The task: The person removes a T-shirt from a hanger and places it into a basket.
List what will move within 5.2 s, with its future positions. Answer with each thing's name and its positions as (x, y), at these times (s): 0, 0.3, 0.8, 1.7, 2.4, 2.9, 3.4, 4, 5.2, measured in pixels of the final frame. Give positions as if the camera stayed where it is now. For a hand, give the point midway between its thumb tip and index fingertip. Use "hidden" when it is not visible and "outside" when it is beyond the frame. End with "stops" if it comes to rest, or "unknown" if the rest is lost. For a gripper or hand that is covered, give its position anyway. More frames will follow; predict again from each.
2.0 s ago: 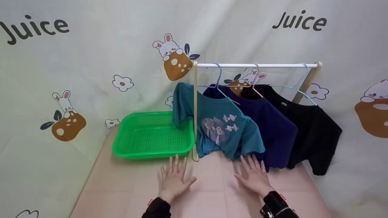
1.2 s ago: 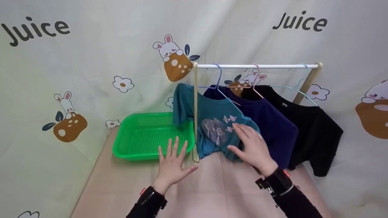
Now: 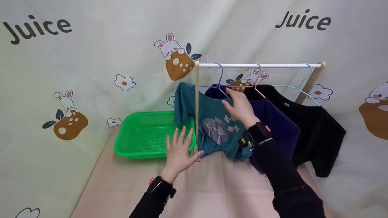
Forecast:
teal T-shirt: (216, 124) (216, 124) (221, 120) (233, 143) (234, 148) (237, 151) (234, 151) (233, 151) (223, 159)
blue hanger: (219, 88) (219, 89) (228, 84) (246, 123) (243, 142) (240, 144) (240, 138) (238, 139) (237, 112)
left hand: (195, 142) (196, 141) (198, 140) (197, 140) (204, 137) (205, 140) (200, 142) (198, 142) (188, 138)
right hand: (222, 97) (220, 95) (232, 89) (250, 128) (252, 146) (251, 146) (243, 139) (241, 137) (247, 120)

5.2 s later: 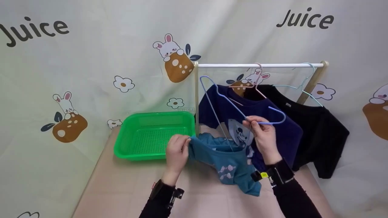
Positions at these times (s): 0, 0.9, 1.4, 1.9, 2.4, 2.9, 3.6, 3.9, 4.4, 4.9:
blue hanger: (238, 114) (242, 112) (244, 101) (229, 87) (225, 89) (227, 92) stops
left hand: (188, 140) (192, 156) (192, 159) (192, 161) (193, 162) (200, 165) (212, 173) (211, 176) (206, 177) (197, 167)
right hand: (248, 122) (251, 115) (247, 97) (228, 82) (222, 84) (228, 90) (232, 103) (232, 109) (228, 120) (229, 135)

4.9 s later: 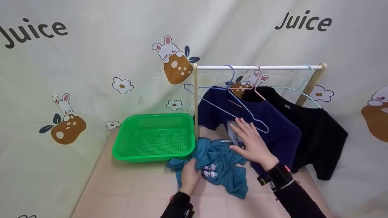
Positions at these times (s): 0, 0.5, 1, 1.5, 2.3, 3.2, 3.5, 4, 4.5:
teal T-shirt: (215, 165) (199, 148) (163, 112) (153, 135) (147, 138) stops
navy T-shirt: (253, 124) (253, 124) (253, 124) (253, 124) (253, 124) (253, 124) (251, 125) (254, 122) (259, 133)
pink hanger: (255, 91) (255, 91) (255, 91) (255, 91) (255, 91) (254, 90) (255, 89) (267, 85) (271, 102)
left hand: (196, 169) (180, 135) (143, 100) (136, 111) (142, 125) (170, 139) (179, 142) (189, 147) (194, 150)
right hand: (228, 137) (234, 136) (244, 127) (254, 120) (256, 104) (252, 90) (255, 87) (267, 83) (272, 100)

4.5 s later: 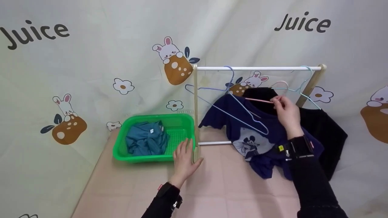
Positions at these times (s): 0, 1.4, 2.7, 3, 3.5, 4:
navy T-shirt: (258, 133) (257, 152) (238, 157) (235, 159) (224, 160) (221, 161)
pink hanger: (270, 102) (261, 144) (241, 155) (238, 151) (233, 146) (232, 145)
left hand: (194, 150) (201, 154) (193, 157) (186, 154) (178, 146) (185, 147)
right hand: (272, 101) (265, 146) (247, 155) (250, 151) (248, 148) (242, 146)

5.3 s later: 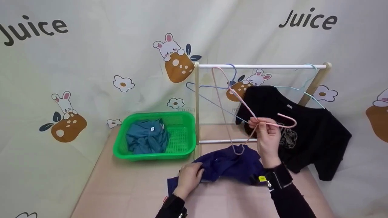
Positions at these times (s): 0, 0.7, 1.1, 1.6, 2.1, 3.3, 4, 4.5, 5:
navy T-shirt: (227, 165) (229, 165) (230, 165) (230, 165) (230, 165) (231, 166) (233, 166) (220, 158) (185, 130)
pink hanger: (241, 116) (241, 108) (235, 91) (230, 87) (227, 88) (226, 94) stops
left hand: (200, 168) (200, 166) (200, 167) (197, 164) (200, 166) (203, 171) (202, 168) (197, 145) (163, 116)
right hand: (257, 122) (249, 105) (237, 86) (229, 81) (227, 85) (239, 102) (252, 109) (264, 109) (272, 109)

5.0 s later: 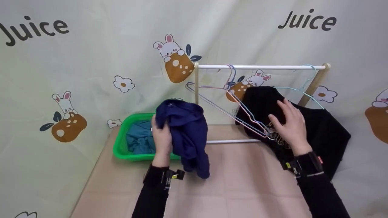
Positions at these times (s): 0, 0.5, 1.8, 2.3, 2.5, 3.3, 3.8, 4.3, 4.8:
navy T-shirt: (185, 130) (160, 115) (166, 134) stops
black T-shirt: (295, 131) (295, 131) (295, 131) (295, 131) (295, 131) (295, 131) (292, 130) (288, 123) (282, 132)
light turquoise hanger: (303, 91) (303, 91) (303, 91) (303, 91) (303, 91) (303, 91) (298, 92) (297, 84) (294, 100)
left hand: (163, 116) (133, 98) (159, 132) (164, 136) (167, 137) (179, 147) (188, 152) (197, 154) (201, 155)

